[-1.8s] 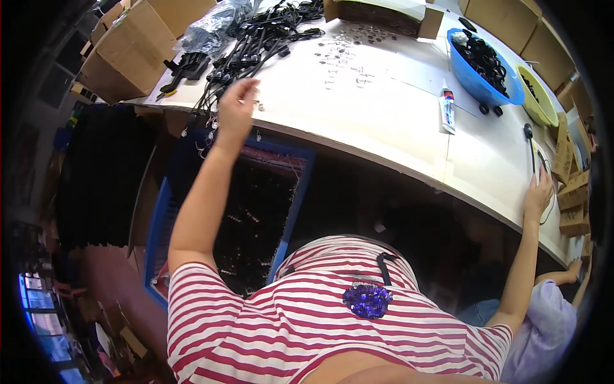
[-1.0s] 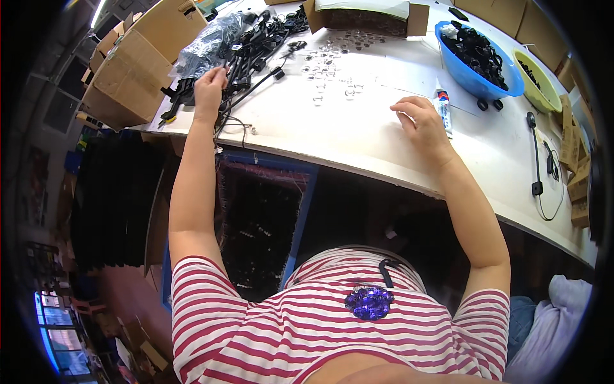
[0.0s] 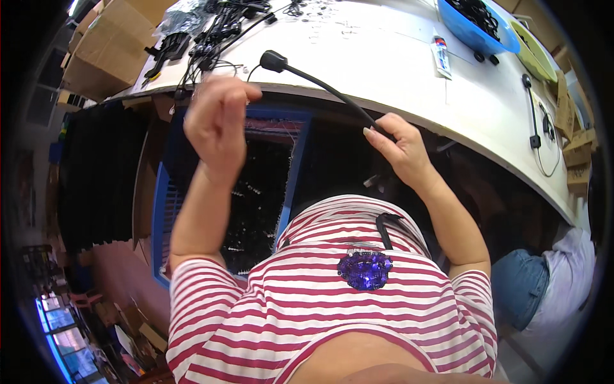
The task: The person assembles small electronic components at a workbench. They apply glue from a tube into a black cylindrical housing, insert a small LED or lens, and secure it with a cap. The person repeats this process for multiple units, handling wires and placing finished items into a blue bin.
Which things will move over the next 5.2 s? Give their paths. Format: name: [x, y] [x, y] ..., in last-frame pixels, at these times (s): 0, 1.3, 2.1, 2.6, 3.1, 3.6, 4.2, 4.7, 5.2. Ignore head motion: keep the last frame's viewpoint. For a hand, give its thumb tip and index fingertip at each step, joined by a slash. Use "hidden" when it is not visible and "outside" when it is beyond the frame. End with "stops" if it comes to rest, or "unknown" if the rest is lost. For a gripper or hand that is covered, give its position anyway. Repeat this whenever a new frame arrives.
black gooseneck lamp with cord: [324, 85] [294, 102] [392, 146] [388, 170] [393, 167] [395, 166] [400, 147] [377, 143] [384, 146]
left hand: [251, 86]/[259, 77] [272, 98]/[296, 70] [352, 152]/[352, 131] [353, 140]/[350, 141] [356, 146]/[353, 147] [359, 143]/[361, 146] [366, 147]/[362, 149] [362, 132]/[361, 142] [364, 139]/[363, 139]
right hand: [369, 136]/[375, 135] [367, 173]/[371, 162] [374, 141]/[375, 136] [373, 137]/[368, 146] [370, 140]/[368, 147] [375, 143]/[370, 153] [379, 151]/[374, 142] [382, 147]/[379, 141] [380, 139]/[379, 130]

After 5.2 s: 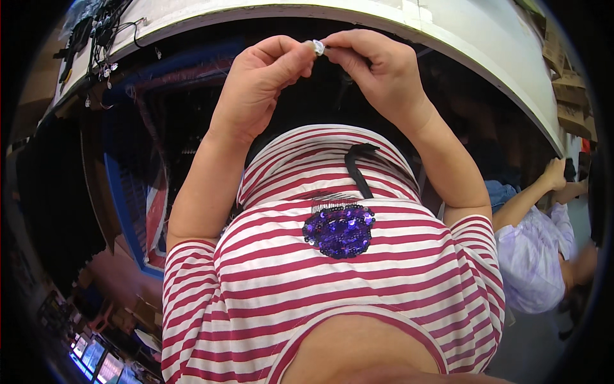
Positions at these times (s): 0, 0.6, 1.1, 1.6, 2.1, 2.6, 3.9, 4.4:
black gooseneck lamp with cord: [341, 60] [286, 41] [247, 39] [279, 29] [309, 56] [315, 67] [318, 56] [326, 69]
white and blue glue tube: outside outside outside outside [372, 69] [365, 71] [411, 80] [435, 102]
left hand: [309, 54]/[308, 55] [309, 43]/[312, 46] [287, 25]/[277, 38] [316, 27]/[309, 23] [353, 69]/[351, 55] [352, 79]/[352, 67] [362, 89]/[362, 56] [350, 91]/[354, 75]
right hand: [333, 51]/[330, 39] [340, 70]/[328, 63] outside outside [359, 66]/[366, 68] [351, 70]/[360, 77] [398, 54]/[394, 73] [402, 58]/[398, 90]

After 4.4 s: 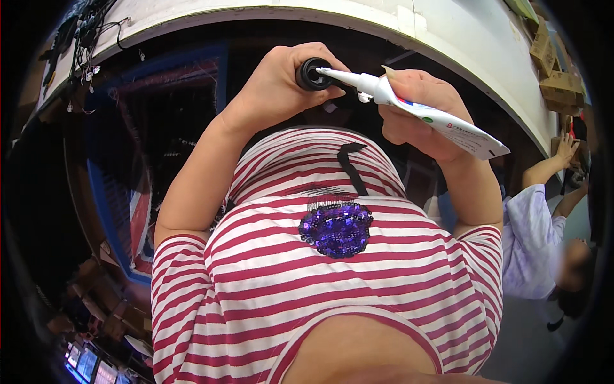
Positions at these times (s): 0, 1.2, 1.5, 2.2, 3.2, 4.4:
black gooseneck lamp with cord: [314, 74] [312, 30] [289, 29] [311, 42] [280, 34] [328, 40]
white and blue glue tube: [427, 115] outside outside stops
small clear lens: hidden hidden hidden hidden outside [331, 26]
left hand: [337, 97]/[342, 80] [328, 49]/[337, 25] [314, 51]/[314, 8] [345, 42]/outside [280, 67]/[312, 6] [327, 61]/[332, 52]
right hand: [394, 66]/[388, 98] outside outside [302, 105]/[304, 108] outside [349, 33]/[331, 12]

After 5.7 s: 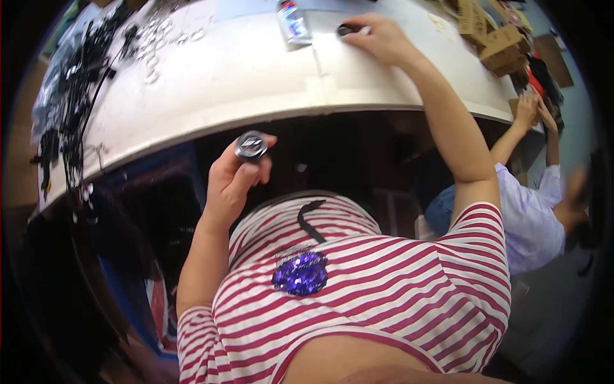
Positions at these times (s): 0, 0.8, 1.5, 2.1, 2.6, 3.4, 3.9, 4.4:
black gooseneck lamp with cord: [251, 147] [273, 177] [284, 173] [297, 171] [215, 135] [486, 28] [442, 32] [444, 36]
black ring cap: [345, 31] [272, 186] [289, 180] [301, 162] [188, 102] [386, 7] [422, 3] [422, 4]
left hand: [256, 159]/[270, 141] [285, 188]/[287, 176] [292, 185]/[291, 165] [315, 188]/[300, 163] [202, 143]/[225, 118] [179, 175]/[179, 150] [139, 156]/[137, 146] [97, 113]/[92, 112]
right hand: [348, 37]/[347, 25] [296, 181]/[271, 154] [303, 191]/[302, 153] [310, 163]/[304, 144] [300, 187]/[291, 169] unknown

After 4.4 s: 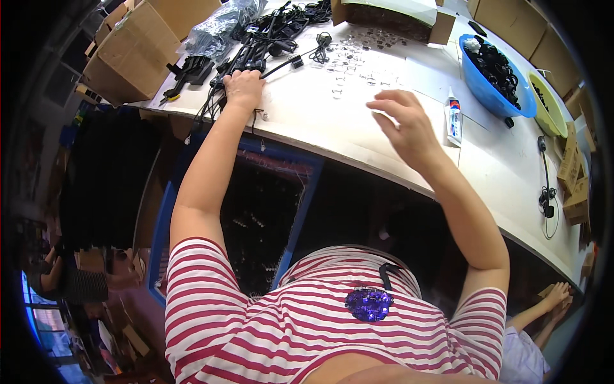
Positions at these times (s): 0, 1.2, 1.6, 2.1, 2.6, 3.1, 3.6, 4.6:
black gooseneck lamp with cord: [269, 72] [353, 157] [353, 192] [351, 194] [389, 231] [387, 212] [392, 236] [392, 251]
left hand: [263, 81]/[259, 76] [344, 197]/[346, 179] [299, 166]/[324, 134] [343, 187]/[359, 154] [398, 247]/[402, 223] [379, 204]/[380, 198] [370, 214]/[377, 193] [372, 225]/[379, 207]
right hand: [380, 116]/[376, 108] [385, 214]/[393, 207] [387, 232]/[394, 217] [388, 224]/[389, 216] [389, 214]/[388, 207] [386, 220]/[387, 216] [389, 227]/[389, 223] [383, 237]/[382, 237]

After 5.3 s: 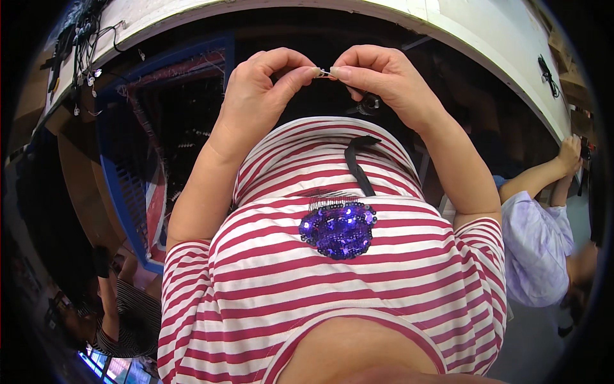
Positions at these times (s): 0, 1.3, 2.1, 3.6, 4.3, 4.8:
black gooseneck lamp with cord: [366, 102] [344, 74] [348, 76] [286, 51] [279, 14] [301, 67]
white and blue glue tube: outside outside outside outside [374, 16] [351, 91]
left hand: [311, 72]/[309, 69] [328, 74]/[327, 74] [328, 79]/[327, 80] [316, 62]/[309, 47] [324, 23]/[317, 8] [349, 81]/[343, 60]
right hand: [340, 74]/[336, 80] [351, 67]/[346, 59] [349, 74]/[345, 64] [348, 78]/[336, 71] outside [345, 72]/[358, 74]

